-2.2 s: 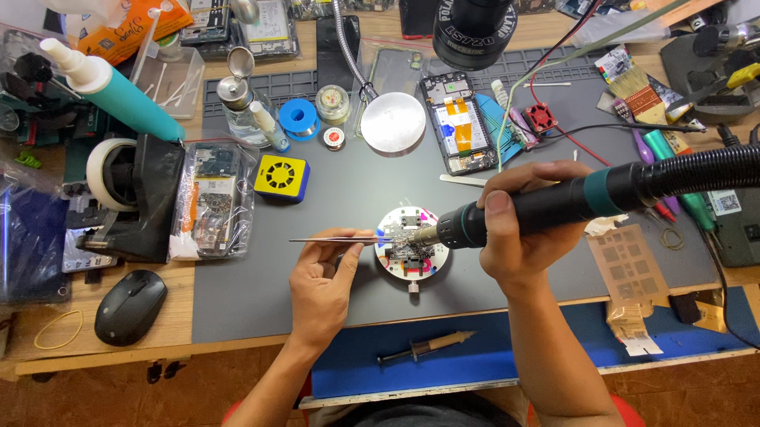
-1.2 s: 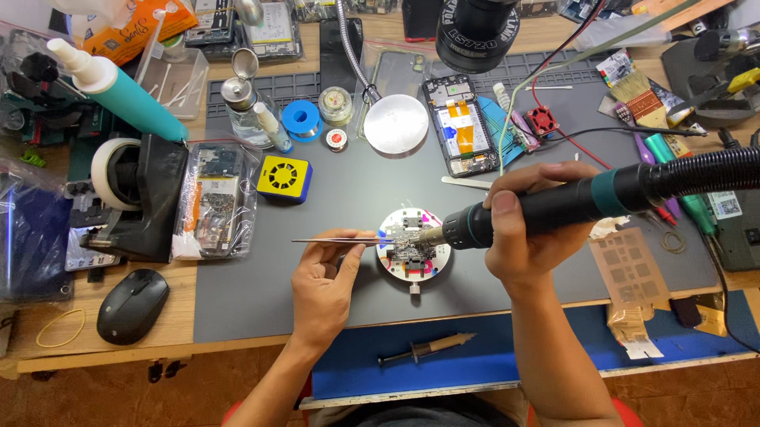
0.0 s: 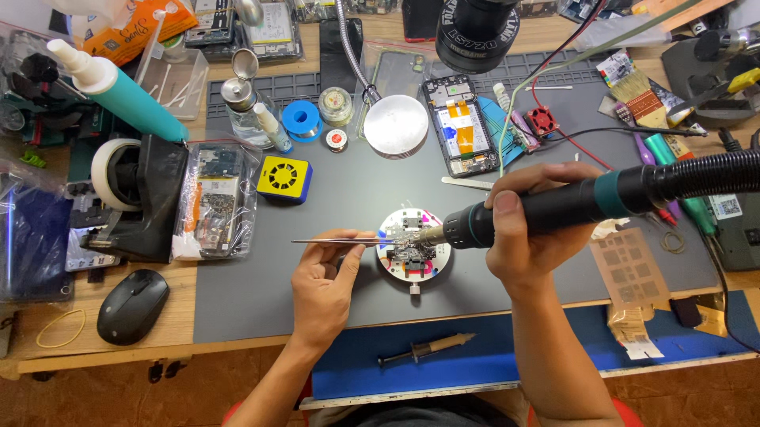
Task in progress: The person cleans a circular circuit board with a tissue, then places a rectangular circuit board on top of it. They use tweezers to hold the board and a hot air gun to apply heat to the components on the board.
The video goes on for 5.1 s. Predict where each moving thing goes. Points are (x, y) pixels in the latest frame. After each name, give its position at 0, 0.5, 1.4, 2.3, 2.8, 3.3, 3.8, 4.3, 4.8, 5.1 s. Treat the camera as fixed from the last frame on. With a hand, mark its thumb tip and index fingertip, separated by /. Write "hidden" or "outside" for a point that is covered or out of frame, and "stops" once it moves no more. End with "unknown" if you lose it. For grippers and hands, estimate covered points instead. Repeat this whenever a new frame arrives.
right hand: (503, 194)/(550, 171) (500, 194)/(544, 174) (490, 199)/(536, 179) (493, 196)/(539, 177) (500, 195)/(543, 175) (499, 193)/(545, 175) (497, 196)/(541, 175) stops

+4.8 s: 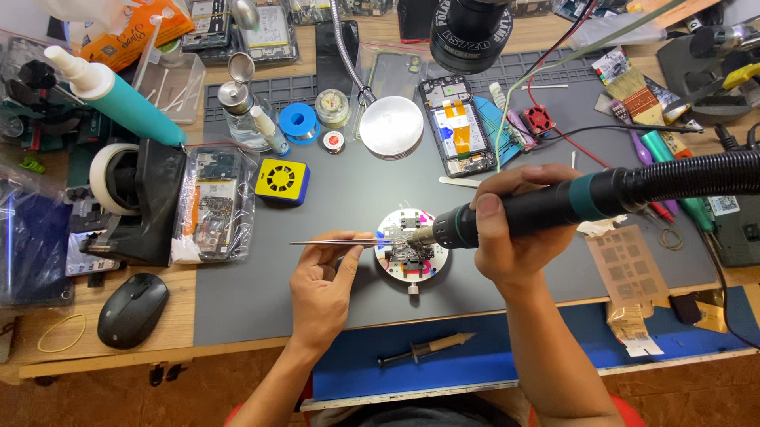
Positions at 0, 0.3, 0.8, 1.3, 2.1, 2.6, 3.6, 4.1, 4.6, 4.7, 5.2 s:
black and teal hot air gun: (536, 210) (537, 209) (534, 209) (522, 194) (505, 195) (508, 194) (506, 197) (509, 196) stops
right hand: (488, 195)/(530, 177) (488, 196)/(531, 176) (486, 195)/(529, 175) (468, 183)/(505, 155) (453, 187)/(487, 161) (455, 187)/(490, 158) (453, 191)/(488, 163) (455, 189)/(489, 160) (457, 188)/(492, 159) stops

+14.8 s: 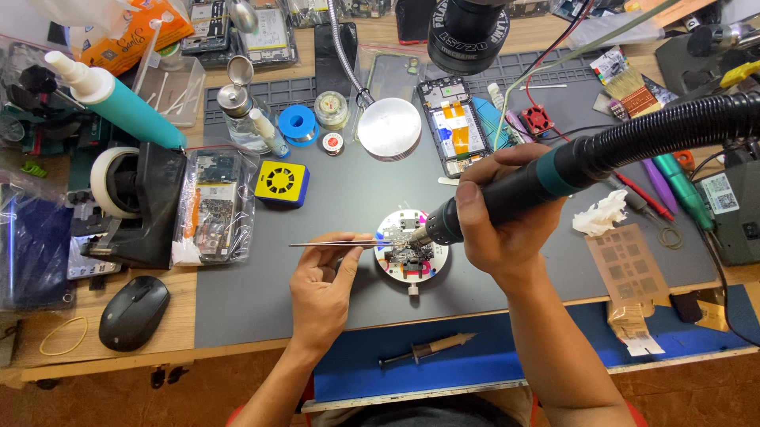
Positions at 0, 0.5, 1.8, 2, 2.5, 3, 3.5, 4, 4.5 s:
black and teal hot air gun: (517, 190) (514, 191) (519, 189) (519, 189) (522, 188) (516, 193) (535, 197) (673, 232) (718, 242)
long metal tweezers: (341, 244) (340, 244) (341, 244) (341, 244) (339, 244) (325, 244) (311, 237) (302, 232) (300, 229)
left hand: (360, 252)/(355, 238) (360, 251)/(356, 238) (360, 252)/(355, 239) (360, 252)/(355, 239) (359, 252)/(354, 240) (342, 250)/(334, 239) (321, 242)/(314, 231) (311, 236)/(304, 226) (307, 233)/(297, 224)
right hand: (464, 183)/(501, 154) (464, 182)/(500, 154) (466, 182)/(504, 152) (467, 181)/(505, 151) (469, 181)/(509, 149) (465, 189)/(505, 162) (488, 180)/(533, 158) outside/(736, 230) outside

